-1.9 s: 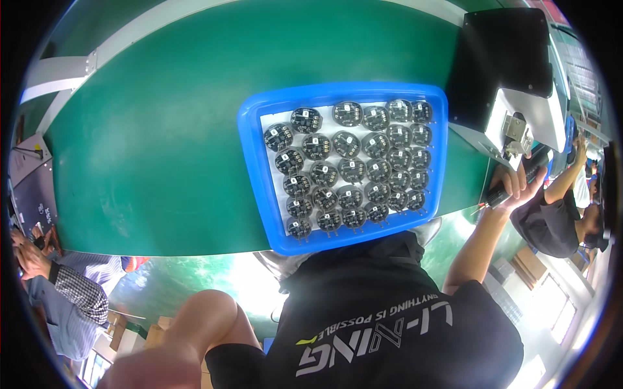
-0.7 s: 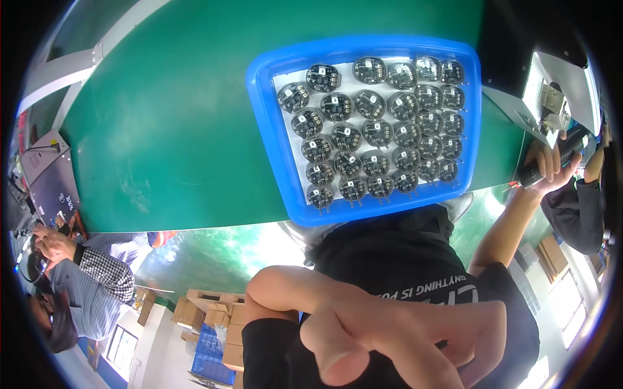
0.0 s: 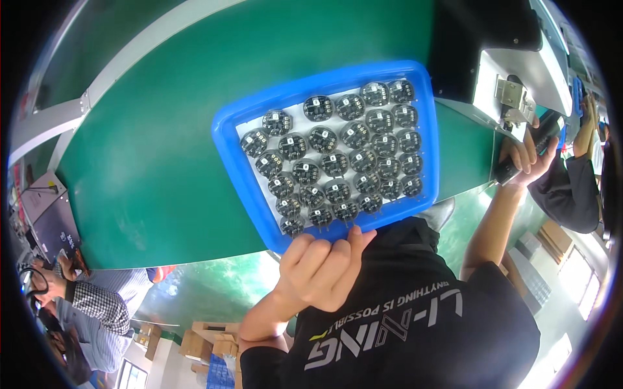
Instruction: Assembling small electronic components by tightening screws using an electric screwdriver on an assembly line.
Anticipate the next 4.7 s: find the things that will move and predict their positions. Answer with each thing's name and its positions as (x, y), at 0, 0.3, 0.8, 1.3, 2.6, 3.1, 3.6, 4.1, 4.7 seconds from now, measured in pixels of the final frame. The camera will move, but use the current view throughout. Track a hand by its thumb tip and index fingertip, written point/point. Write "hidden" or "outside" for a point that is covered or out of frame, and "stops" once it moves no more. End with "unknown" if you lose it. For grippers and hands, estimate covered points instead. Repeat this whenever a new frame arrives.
blue tray of round circuit boards: (333, 158) (325, 151) (275, 42) (232, 10) hidden hidden hidden hidden hidden
black electric screwdriver: (527, 149) (523, 147) (525, 140) (515, 136) (524, 137) (525, 143) (521, 133) (521, 137) (524, 142)
left hand: (361, 232)/(352, 233) (357, 231)/(347, 229) (357, 92)/(340, 104) (240, 114)/(219, 94) unknown
right hand: (555, 141)/(536, 123) (550, 138)/(532, 123) (542, 137)/(527, 124) (529, 127)/(515, 118) (539, 126)/(522, 114) (541, 131)/(525, 117) (541, 127)/(524, 113) (539, 126)/(521, 112) (541, 131)/(524, 116)

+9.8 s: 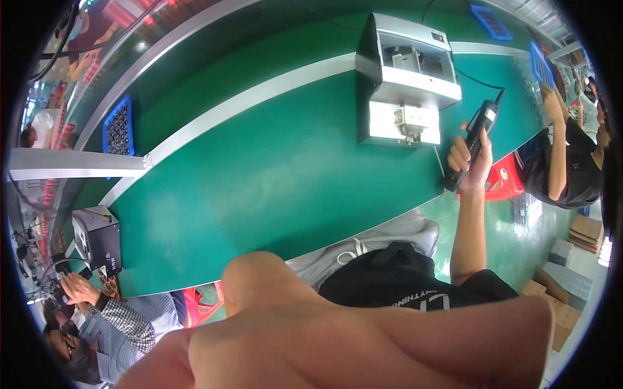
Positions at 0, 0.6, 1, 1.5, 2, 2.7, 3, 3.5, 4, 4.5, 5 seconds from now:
black electric screwdriver: (471, 146) (472, 144) (472, 144) (471, 143) (473, 147) (470, 141) (468, 146) (458, 42) (428, 30) (443, 34) (439, 34)

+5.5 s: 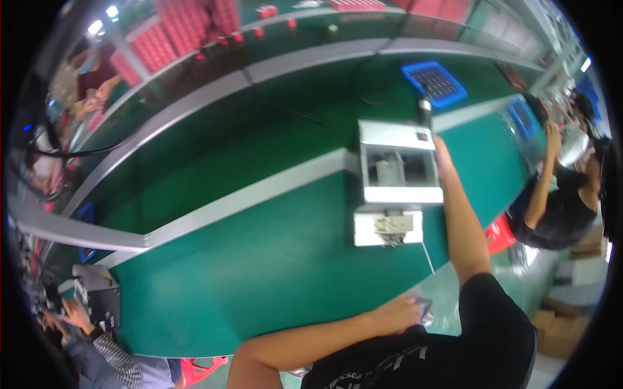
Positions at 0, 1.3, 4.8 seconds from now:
black electric screwdriver: (425, 117) (461, 142) (452, 134)
left hand: (409, 324)/(408, 321) (404, 316)/(410, 312) (421, 323)/(418, 316)
right hand: (421, 129)/(409, 125) (464, 142)/(453, 127) (447, 124)/(437, 114)

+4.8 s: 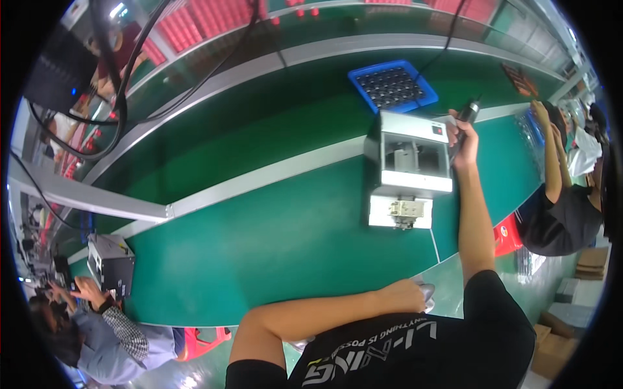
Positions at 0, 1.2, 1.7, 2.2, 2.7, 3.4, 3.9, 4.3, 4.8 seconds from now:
left hand: (420, 313)/(418, 306) (418, 314)/(406, 309) stops

